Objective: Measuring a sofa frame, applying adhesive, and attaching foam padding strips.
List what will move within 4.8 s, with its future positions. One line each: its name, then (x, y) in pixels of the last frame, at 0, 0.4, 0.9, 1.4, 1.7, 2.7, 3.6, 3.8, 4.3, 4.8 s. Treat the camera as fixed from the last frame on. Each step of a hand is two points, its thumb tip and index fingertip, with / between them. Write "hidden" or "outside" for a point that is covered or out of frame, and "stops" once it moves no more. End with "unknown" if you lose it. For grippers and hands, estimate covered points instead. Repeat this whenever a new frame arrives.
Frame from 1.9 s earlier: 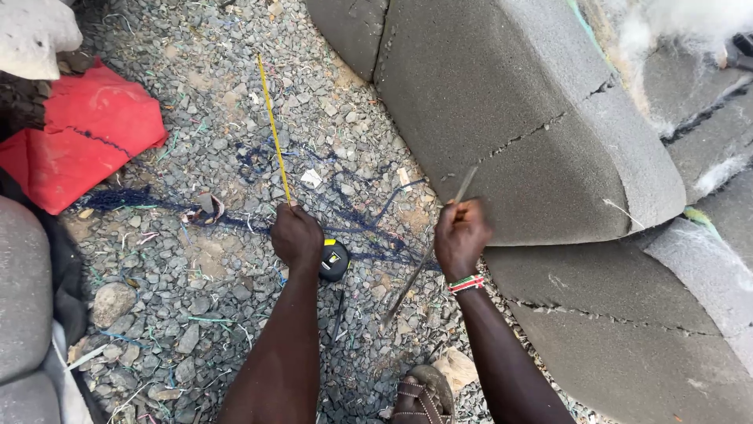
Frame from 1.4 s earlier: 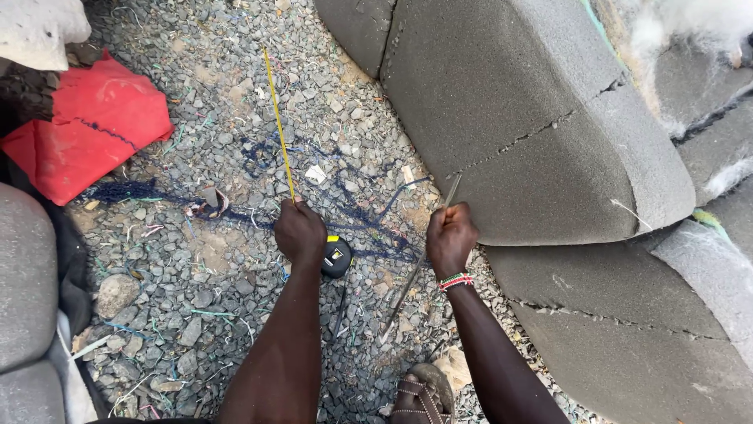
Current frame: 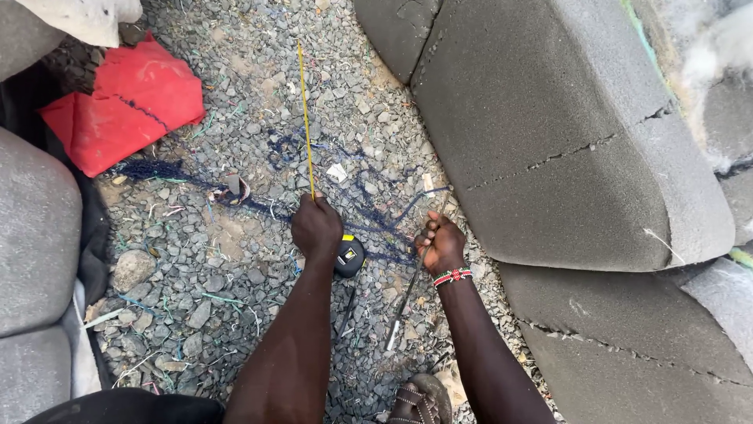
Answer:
thin metal hacksaw blade: (418, 270) (422, 264) (430, 274) (445, 272) (434, 277) (421, 246) (403, 272) (412, 261) (408, 278) (409, 280)
right hand: (438, 219)/(429, 214) (440, 212)/(433, 208) (450, 214)/(442, 209) (468, 210)/(457, 202) (458, 211)/(448, 205) (455, 207)/(452, 214) (430, 224)/(429, 230) (441, 215)/(434, 222) (435, 224)/(433, 232) (433, 223)/(432, 231)

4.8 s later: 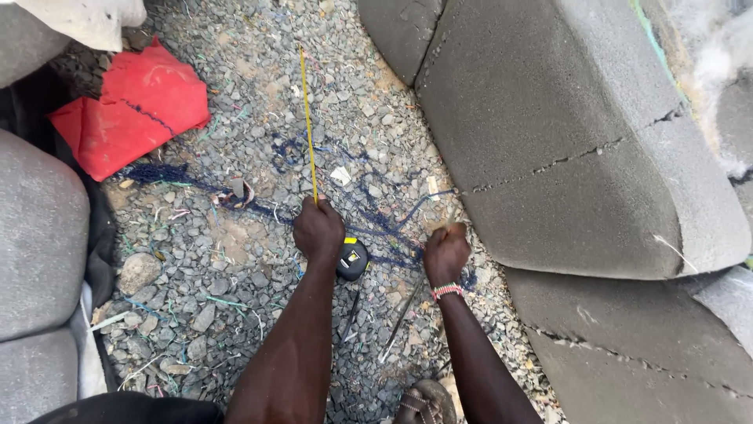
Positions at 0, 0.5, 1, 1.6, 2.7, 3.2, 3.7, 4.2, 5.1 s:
thin metal hacksaw blade: (418, 286) (414, 268) (405, 282) (433, 266) (461, 230) (438, 248) (438, 245) (428, 253) (390, 307)
right hand: (441, 229)/(441, 237) (446, 220)/(448, 222) (430, 223)/(427, 232) (472, 206)/(454, 203) (502, 198)/(480, 198) (487, 207)/(466, 207) (485, 201)/(463, 204) (468, 213)/(449, 215) (422, 231)/(405, 238)

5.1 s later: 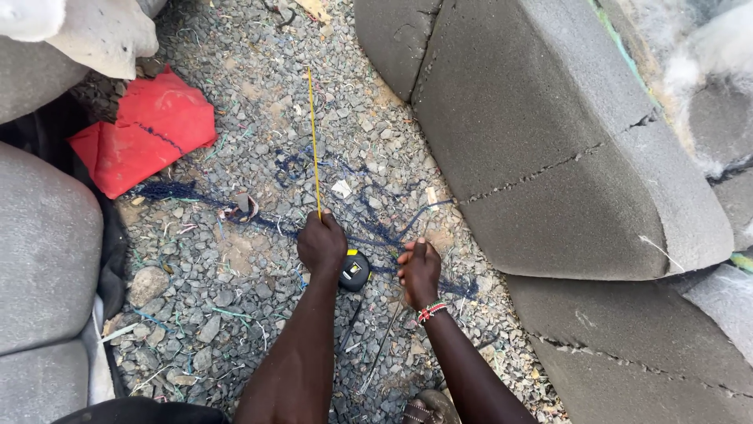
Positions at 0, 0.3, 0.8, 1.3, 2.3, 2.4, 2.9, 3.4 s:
black and yellow tape measure: (354, 270) (356, 270) (369, 250) (363, 251) (379, 227) (379, 225) (444, 356) hidden
left hand: (326, 212)/(327, 222) (325, 211)/(333, 223) (345, 175)/(367, 187) (345, 169)/(365, 185) (366, 173)/(364, 185) (367, 167)/(370, 181) (479, 294)/(480, 328) (430, 335)/(428, 373)
right hand: (424, 239)/(407, 247) (362, 256)/(372, 258) (363, 269)/(376, 238) (345, 284)/(369, 247) (367, 243)/(396, 212) (370, 237)/(396, 207) (591, 129)/(553, 124) outside

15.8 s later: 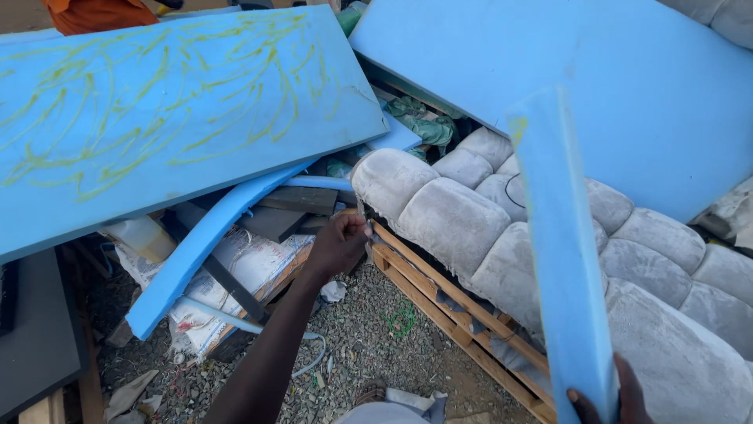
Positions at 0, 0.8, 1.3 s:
long blue foam strip: (565, 265) (515, 193) (451, 241)
left hand: (369, 231)/(367, 227) (441, 177)/(435, 162) (404, 228)/(397, 225)
right hand: (573, 392)/(620, 354) (534, 249)/(557, 192) (491, 301)/(491, 240)

